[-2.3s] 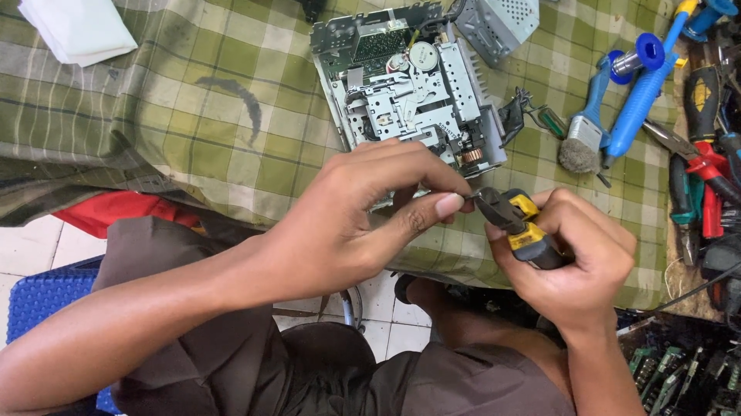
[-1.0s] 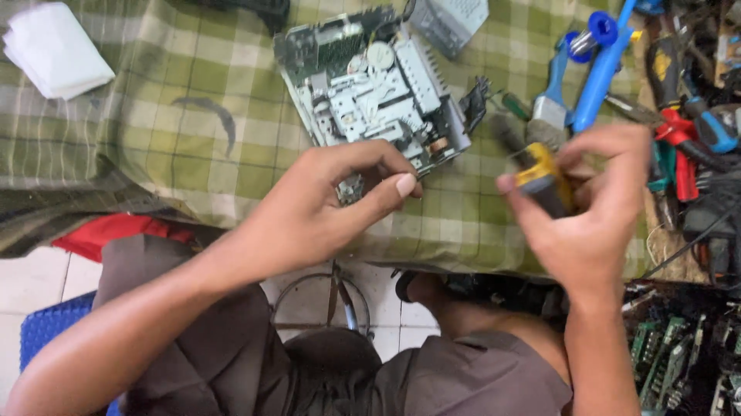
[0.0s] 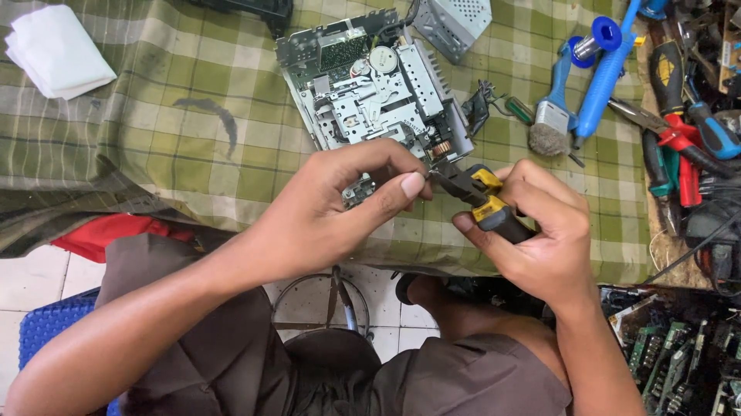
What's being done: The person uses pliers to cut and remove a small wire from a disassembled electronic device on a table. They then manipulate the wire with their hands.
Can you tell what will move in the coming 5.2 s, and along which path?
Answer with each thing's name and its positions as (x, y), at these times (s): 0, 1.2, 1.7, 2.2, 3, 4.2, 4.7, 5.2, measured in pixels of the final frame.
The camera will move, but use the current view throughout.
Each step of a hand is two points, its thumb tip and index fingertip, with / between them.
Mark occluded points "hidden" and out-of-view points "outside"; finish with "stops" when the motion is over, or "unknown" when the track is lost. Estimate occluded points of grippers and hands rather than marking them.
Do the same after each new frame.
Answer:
yellow and black cutting pliers: (484, 201) (482, 206) (500, 211) (484, 242) (487, 213) (482, 200) (507, 182) (488, 211)
small dark wire piece: (430, 174) (428, 172) (434, 179) (433, 212) (429, 182) (448, 166) (453, 157) (437, 167)
left hand: (419, 179)/(422, 195) (419, 183)/(418, 190) (427, 190)/(414, 196) (383, 174)/(409, 210) (421, 191)/(406, 213) (440, 174)/(436, 180) (445, 164)/(449, 169) (425, 181)/(427, 173)
right hand: (454, 215)/(495, 220) (459, 211)/(508, 233) (489, 201)/(531, 234) (450, 259)/(499, 267) (476, 207)/(514, 234) (460, 219)/(490, 226) (483, 196)/(503, 207) (464, 220)/(488, 233)

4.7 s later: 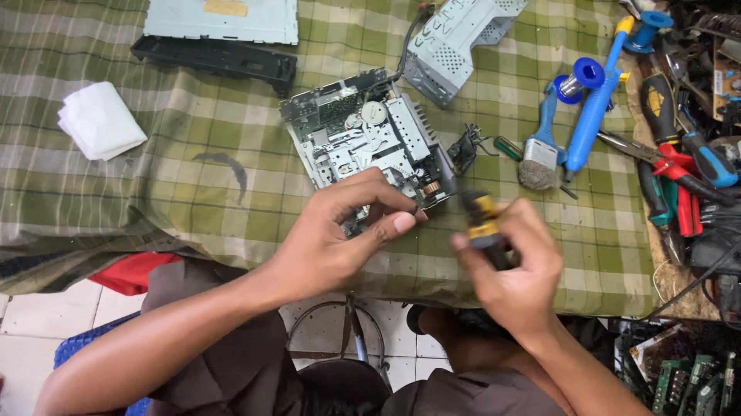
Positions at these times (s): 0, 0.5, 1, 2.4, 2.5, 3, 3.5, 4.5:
yellow and black cutting pliers: (484, 224) (462, 253) (468, 248) (458, 251) (458, 255) (451, 260) (453, 252) (515, 257)
small dark wire piece: (419, 210) (403, 220) (406, 224) (399, 221) (402, 224) (397, 225) (406, 225) (472, 220)
left hand: (410, 218)/(419, 219) (393, 233)/(397, 224) (399, 232)/(401, 225) (394, 232)/(387, 228) (396, 233)/(389, 228) (384, 231)/(390, 231) (394, 234)/(398, 237) (468, 232)/(459, 224)
right hand: (463, 237)/(481, 247) (441, 262)/(464, 274) (446, 256)/(472, 267) (456, 253)/(490, 282) (443, 261)/(488, 286) (440, 283)/(450, 286) (431, 274)/(448, 279) (496, 256)/(537, 293)

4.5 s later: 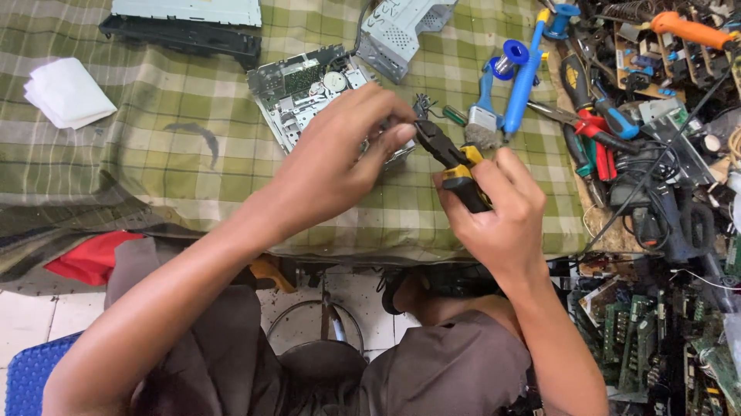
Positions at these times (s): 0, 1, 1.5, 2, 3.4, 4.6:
yellow and black cutting pliers: (456, 169) (451, 177) (445, 162) (419, 168) (434, 171) (431, 179)
small dark wire piece: (415, 124) (421, 120) (398, 113) (387, 112) (377, 125) (377, 135)
left hand: (412, 130)/(406, 132) (416, 130)/(402, 136) (387, 124)/(384, 137) (379, 116)/(374, 137) (366, 127)/(371, 140) (371, 138)/(372, 142)
right hand: (442, 171)/(476, 196) (432, 190)/(448, 203) (431, 163)/(457, 180) (418, 183)/(416, 188) (413, 183)/(438, 189) (412, 190)/(450, 202)

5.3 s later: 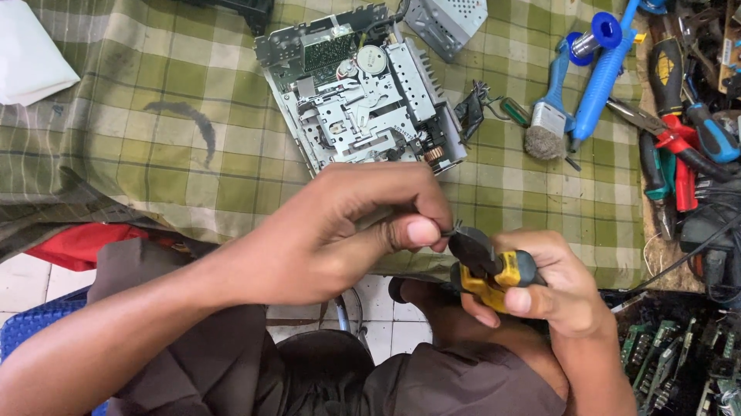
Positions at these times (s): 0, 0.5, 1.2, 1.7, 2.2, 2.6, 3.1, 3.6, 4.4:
yellow and black cutting pliers: (493, 268) (493, 300) (500, 264) (509, 262) (512, 247) (504, 226) (547, 223) (517, 243) (518, 186)
small dark wire piece: (453, 230) (442, 284) (454, 219) (463, 209) (457, 209) (447, 185) (439, 213) (461, 235) (490, 299)
thin bare wire strand: hidden hidden hidden hidden (463, 203) (457, 175) (502, 169) hidden hidden
left hand: (439, 223)/(428, 245) (437, 269)/(426, 292) (435, 192)/(417, 221) (437, 183)/(429, 202) (431, 198)/(430, 203) (437, 182)/(408, 196) (426, 220)/(426, 206) (452, 237)/(443, 231) (480, 297)/(481, 293)
right hand: (510, 298)/(489, 297) (522, 328)/(508, 319) (503, 292)/(519, 310) (505, 292)/(518, 298) (497, 275)/(529, 286) (485, 248)/(532, 273) (529, 244)/(548, 261) (494, 261)/(548, 280) (529, 284)/(536, 267)

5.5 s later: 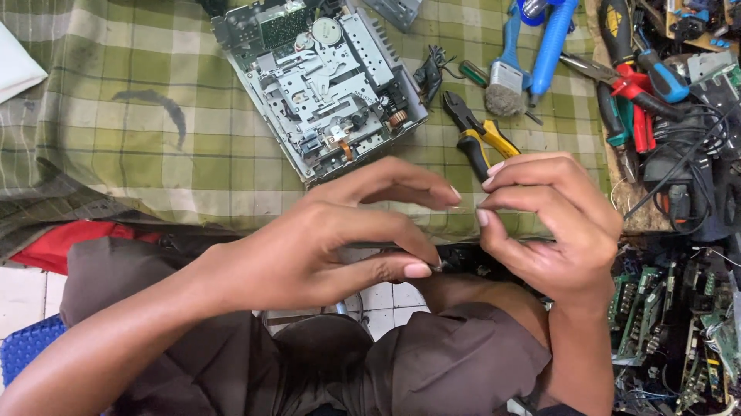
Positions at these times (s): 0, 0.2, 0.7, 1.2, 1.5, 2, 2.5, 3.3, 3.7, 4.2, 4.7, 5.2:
small dark wire piece: (439, 267) (435, 270) (343, 101) (312, 93) (327, 99) (352, 133) (356, 153) (353, 172) (352, 169) (355, 177) (348, 169) (342, 162)
thin bare wire strand: (465, 209) (464, 206) (421, 144) (390, 99) (379, 107) hidden hidden hidden hidden hidden hidden hidden
left hand: (421, 272)/(429, 268) (419, 275)/(427, 275) (336, 110)/(338, 102) (305, 107)/(307, 90) (320, 110)/(322, 99) (344, 145)/(348, 136) (345, 153)/(345, 153) (323, 175)/(336, 166) (339, 162)/(332, 161) (335, 164)/(338, 166) (294, 156)/(293, 178) (334, 166)/(326, 159)
right hand: (481, 199)/(487, 202) (472, 191)/(481, 195) (451, 134)/(458, 123) (402, 99)/(406, 83) (390, 108)/(398, 93) (360, 147)/(362, 120) (360, 149)/(364, 144) (359, 173)/(362, 185) (358, 175)/(365, 170) (355, 184)/(366, 177) (453, 123)/(468, 121) (427, 144)/(436, 134)

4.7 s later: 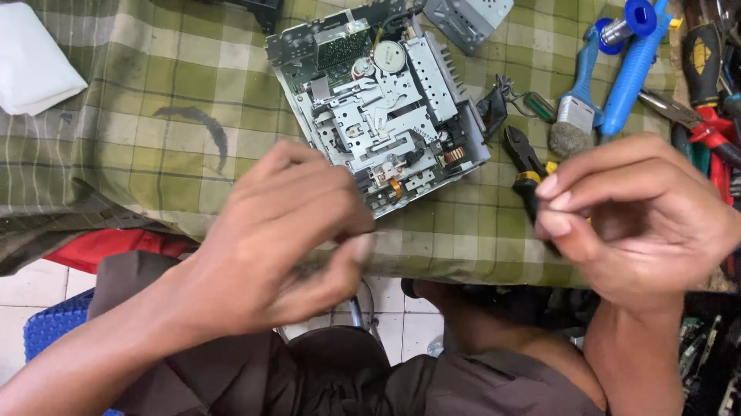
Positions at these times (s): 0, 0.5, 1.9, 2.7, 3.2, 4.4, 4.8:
small dark wire piece: (423, 251) (416, 241) (436, 259) (431, 252) stops
left hand: (365, 234)/(356, 251) (407, 247)/(398, 235) (428, 274)/(423, 265) (406, 284)/(407, 251) (423, 262)/(415, 251) (423, 256)/(415, 244) (399, 250)/(411, 237)
right hand: (543, 198)/(561, 198) (506, 216)/(520, 208) (452, 255)/(454, 246) (441, 255)/(440, 246) (441, 253)/(449, 245) (437, 247)/(446, 245) (446, 254)/(445, 249)

